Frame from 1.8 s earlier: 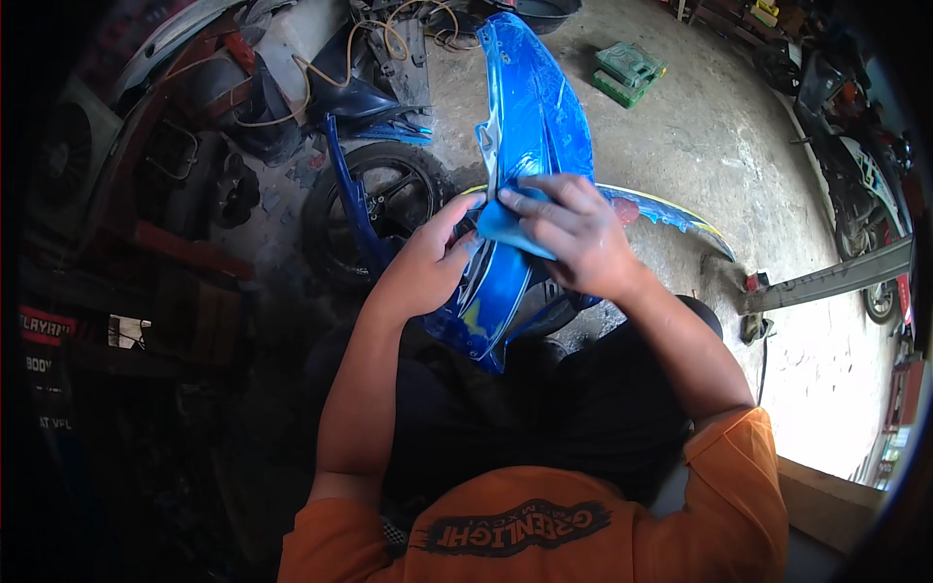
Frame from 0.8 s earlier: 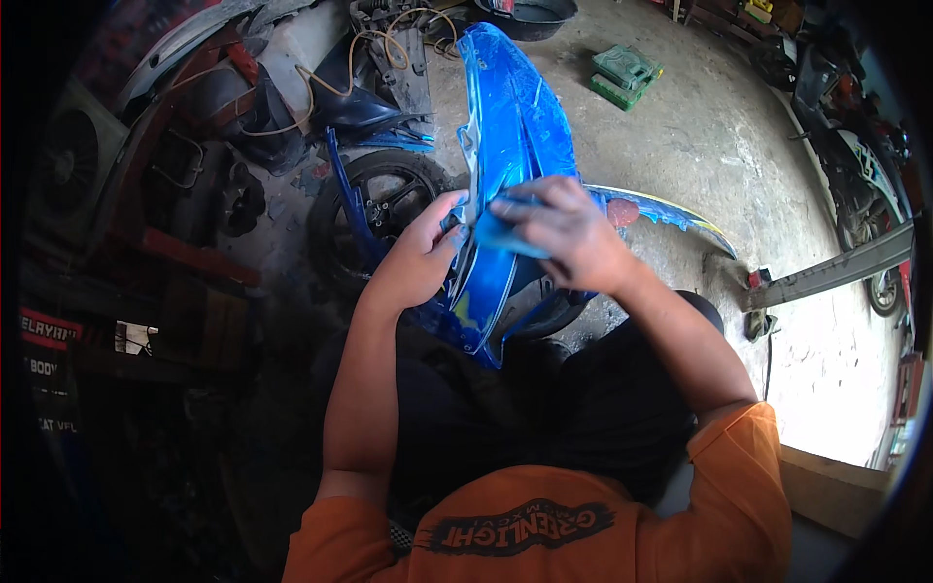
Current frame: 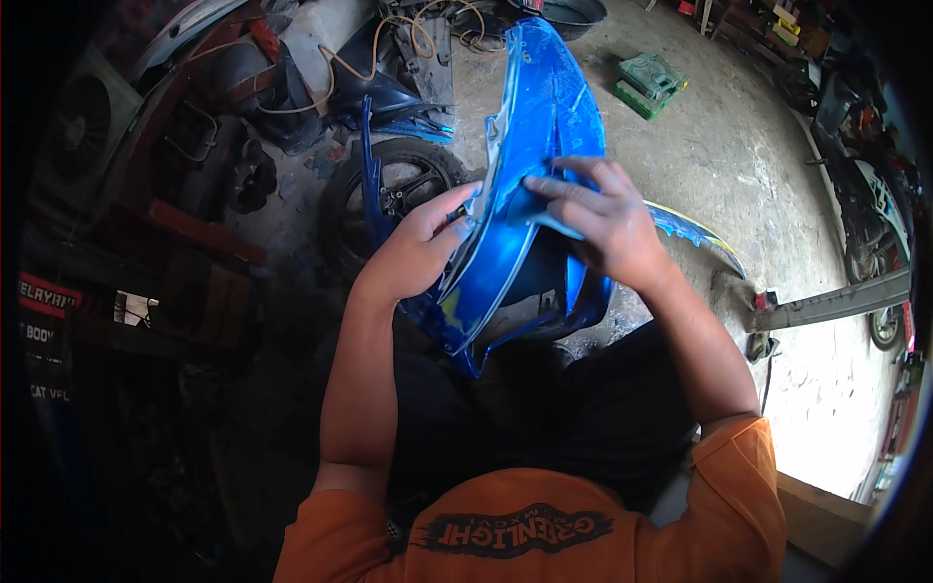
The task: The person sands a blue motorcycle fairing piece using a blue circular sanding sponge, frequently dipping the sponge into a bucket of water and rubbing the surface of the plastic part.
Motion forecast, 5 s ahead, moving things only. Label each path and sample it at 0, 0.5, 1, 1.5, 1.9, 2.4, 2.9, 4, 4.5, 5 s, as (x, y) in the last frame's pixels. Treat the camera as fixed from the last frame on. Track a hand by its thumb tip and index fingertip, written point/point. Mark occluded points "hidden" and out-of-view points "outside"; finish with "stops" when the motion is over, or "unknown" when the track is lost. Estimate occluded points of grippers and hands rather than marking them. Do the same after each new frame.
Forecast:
round blue and red sanding sponge: (554, 216) (544, 231) (519, 262) (550, 232) (539, 248) (568, 213) (554, 223) (524, 237) (562, 203) (552, 231)
right hand: (565, 237)/(555, 217) (555, 250)/(531, 232) (544, 276)/(505, 267) (559, 248)/(533, 226) (561, 263)/(548, 242) (581, 234)/(563, 206) (575, 242)/(542, 216) (555, 256)/(524, 234) (576, 222)/(555, 192) (569, 242)/(540, 218)

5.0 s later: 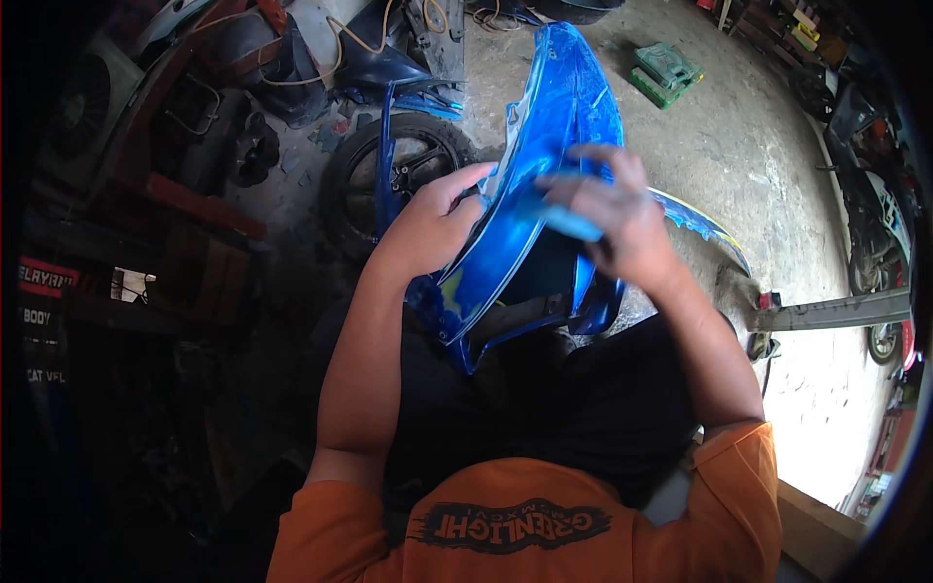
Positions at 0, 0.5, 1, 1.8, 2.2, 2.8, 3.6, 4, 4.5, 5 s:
round blue and red sanding sponge: (563, 214) (531, 252) (556, 222) (570, 207) (590, 179) (584, 184) (530, 241) (586, 177) (564, 190) (638, 129)
right hand: (579, 227)/(550, 200) (568, 262)/(530, 241) (578, 233)/(543, 209) (580, 222)/(545, 201) (601, 200)/(573, 173) (599, 200)/(567, 172) (564, 248)/(522, 229) (594, 187)/(562, 160) (568, 195)/(543, 171) (634, 133)/(627, 119)

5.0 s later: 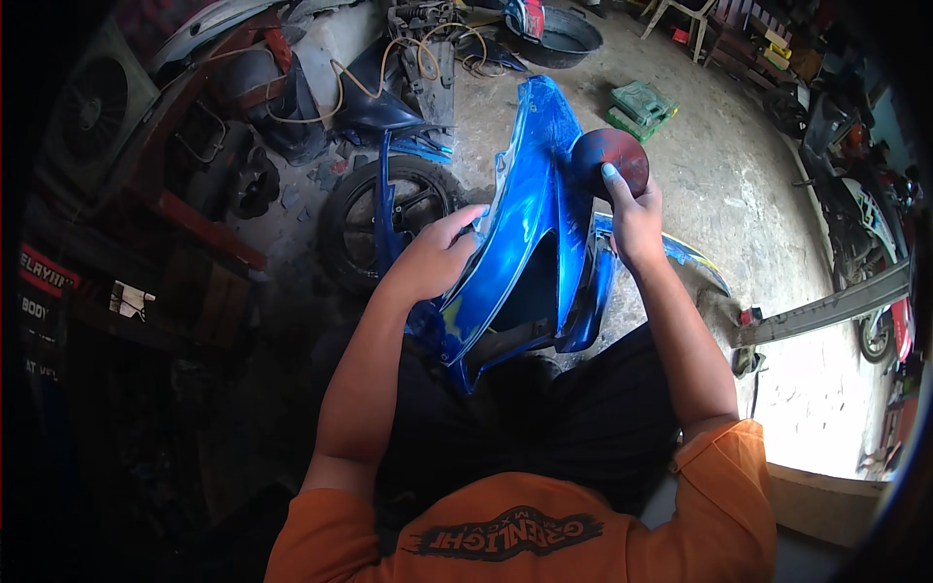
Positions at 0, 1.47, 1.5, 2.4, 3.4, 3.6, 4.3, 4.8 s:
blue motorcycle fairing: (532, 189) (507, 113) (511, 113) (544, 137) (537, 153) (534, 153) (527, 153) (523, 152)
round blue and red sanding sponge: (608, 163) (620, 169) (617, 174) (617, 217) (591, 266) (589, 264) (575, 268) (580, 270)
left hand: (473, 236)/(480, 209) (487, 164)/(457, 155) (491, 164)/(462, 155) (520, 177)/(497, 165) (513, 185)/(491, 170) (511, 187)/(490, 170) (505, 187)/(481, 170) (503, 184)/(479, 169)
right hand: (605, 167)/(599, 155) (624, 165)/(617, 152) (619, 169)/(612, 157) (614, 217)/(612, 203) (589, 266)/(593, 260) (588, 263)/(590, 259) (576, 267)/(573, 270) (587, 269)/(587, 259)

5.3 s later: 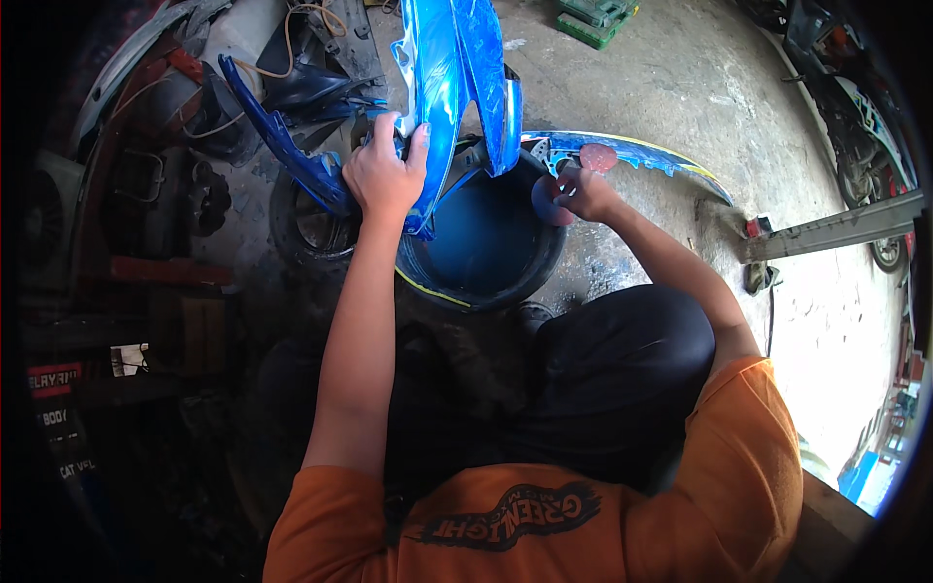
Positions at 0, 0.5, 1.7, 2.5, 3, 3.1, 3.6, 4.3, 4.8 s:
blue motorcycle fairing: (442, 83) (441, 85) (445, 79) (435, 71) (419, 64) (398, 77) (389, 86) (400, 80) (424, 70)
left hand: (424, 126)/(395, 118) (424, 129)/(395, 121) (429, 128)/(399, 113) (413, 157)/(394, 99) (405, 140)/(381, 90) (383, 153)/(359, 107) (376, 163)/(352, 116) (388, 158)/(363, 110) (399, 173)/(379, 120)
right hand: (556, 206)/(560, 185) (551, 206)/(559, 178) (553, 179)/(567, 167) (545, 193)/(556, 178) (500, 213)/(510, 203) (486, 234)/(496, 213) (484, 262)/(489, 257) (500, 268)/(500, 268) (501, 187)/(490, 184)

